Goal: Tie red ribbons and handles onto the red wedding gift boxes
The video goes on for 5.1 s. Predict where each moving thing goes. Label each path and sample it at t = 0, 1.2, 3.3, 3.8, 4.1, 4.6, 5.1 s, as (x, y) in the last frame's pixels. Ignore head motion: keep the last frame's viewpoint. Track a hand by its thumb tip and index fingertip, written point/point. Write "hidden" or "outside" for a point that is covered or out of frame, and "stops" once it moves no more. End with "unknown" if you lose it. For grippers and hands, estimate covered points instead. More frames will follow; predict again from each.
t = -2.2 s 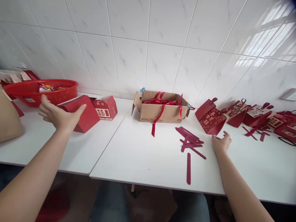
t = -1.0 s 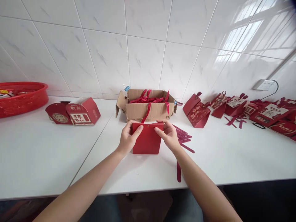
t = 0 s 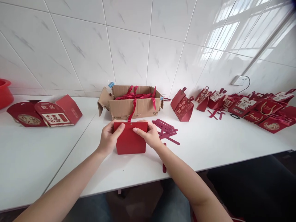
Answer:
plain red gift box: (131, 138) (138, 129) (139, 129) (138, 132) (138, 129) (135, 125) (135, 124)
gold strap handle: hidden hidden (132, 103) (145, 132) (144, 138) (138, 140) (134, 138)
left hand: (120, 123)/(123, 126) (124, 110)/(123, 115) (120, 95)/(119, 97) (131, 119)/(134, 114) (129, 127)/(131, 122) (127, 133)/(128, 129) (132, 135)/(130, 137)
right hand: (134, 129)/(135, 126) (142, 120)/(147, 123) (143, 120)/(142, 118) (140, 122)/(141, 122) (139, 122)/(143, 120) (141, 134)/(145, 135) (132, 137)/(133, 139)

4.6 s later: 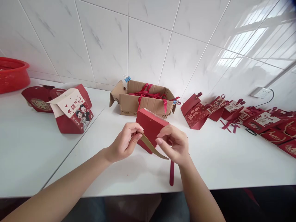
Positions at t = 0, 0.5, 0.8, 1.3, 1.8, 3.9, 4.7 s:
plain red gift box: (150, 128) (150, 127) (150, 127) (149, 127) (150, 127) (144, 138) (143, 141)
gold strap handle: (152, 147) (147, 143) (146, 143) (146, 143) (146, 145) (159, 140) (150, 131)
left hand: (139, 135)/(142, 132) (146, 140)/(143, 141) (140, 133)/(144, 137) (144, 141)/(148, 140) (144, 141)/(144, 143) (141, 126)/(141, 121) (143, 128)/(139, 128)
right hand: (157, 140)/(161, 142) (145, 142)/(147, 145) (144, 145)/(146, 145) (144, 147)/(148, 145) (144, 146)/(147, 147) (152, 130)/(153, 131) (148, 132)/(150, 132)

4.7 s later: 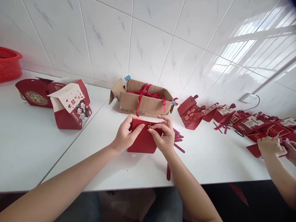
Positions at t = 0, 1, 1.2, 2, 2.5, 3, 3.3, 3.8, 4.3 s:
plain red gift box: (144, 137) (150, 125) (148, 122) (154, 124) (143, 134) stops
gold strap handle: (151, 128) (158, 134) (158, 132) (151, 123) (143, 120) (137, 137) (138, 134) (138, 128) (139, 128)
left hand: (145, 124)/(141, 124) (153, 140)/(151, 138) (158, 140)/(153, 133) (140, 125)/(141, 126) (147, 102)/(145, 101) (145, 130)/(147, 133) (137, 136)/(148, 134) (143, 124)/(148, 128) (147, 127)/(153, 131)
right hand: (150, 128)/(151, 129) (159, 124)/(164, 128) (160, 124)/(166, 128) (165, 120)/(169, 124) (148, 138)/(156, 139) (146, 139)/(153, 140) (146, 138)/(153, 138) stops

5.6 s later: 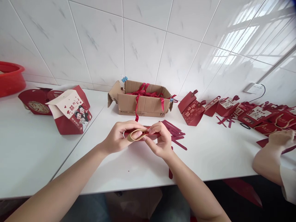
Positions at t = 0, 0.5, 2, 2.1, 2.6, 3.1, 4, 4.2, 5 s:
plain red gift box: (140, 134) (141, 134) (143, 135) (143, 134) (143, 133) (144, 133) (142, 132) (140, 135) (190, 110)
gold strap handle: (136, 135) (135, 135) (134, 136) (134, 135) (133, 135) (132, 134) (138, 133) (133, 122) (201, 96)
left hand: (141, 135)/(147, 131) (142, 135)/(144, 133) (144, 141)/(149, 134) (144, 139)/(148, 135) (143, 137)/(142, 136) (138, 135)/(142, 134) (139, 133)/(141, 133) (135, 124)/(136, 125) (130, 118)/(125, 107)
right hand: (144, 137)/(150, 136) (144, 138)/(150, 136) (144, 139)/(148, 138) (144, 138)/(148, 138) (144, 137)/(147, 136) (143, 138)/(146, 137) (144, 136)/(147, 133) (142, 141)/(148, 118) (186, 116)/(193, 117)

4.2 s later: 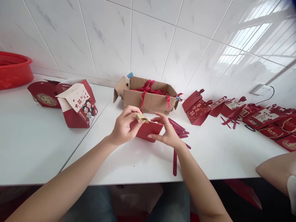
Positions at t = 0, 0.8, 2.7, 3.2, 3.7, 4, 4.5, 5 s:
plain red gift box: (148, 130) (196, 108) stops
gold strap handle: (141, 118) (209, 94) (204, 95) stops
gift box with cartoon couple: (78, 106) (78, 106) (78, 106) (79, 107) (130, 117) (158, 130) (157, 130) (158, 127)
left hand: (143, 119)/(144, 121) (137, 113)/(132, 102) unknown
right hand: (148, 137)/(155, 114) (192, 114)/(198, 116) unknown

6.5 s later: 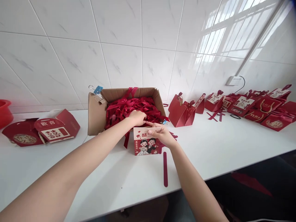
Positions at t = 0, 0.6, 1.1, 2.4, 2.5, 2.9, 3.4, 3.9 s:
gift box with cartoon couple: (147, 141) (148, 141) (148, 139) (142, 141) (143, 139) (141, 137) stops
dark red strap handle: hidden hidden (106, 94) (125, 151) (121, 155) (121, 155) (125, 155) (128, 151)
left hand: (146, 122)/(146, 121) (144, 116)/(144, 116) (108, 94)/(106, 92) (125, 149)/(125, 148) (124, 148)/(123, 149) (121, 151)/(119, 153) (125, 152)/(124, 153) (126, 150)/(127, 148)
right hand: (149, 132)/(150, 135) (149, 132)/(150, 135) (148, 129)/(148, 135) (137, 136)/(141, 132) (139, 134)/(144, 128) (131, 150)/(127, 144) (130, 151)/(127, 150) (133, 146)/(131, 148)

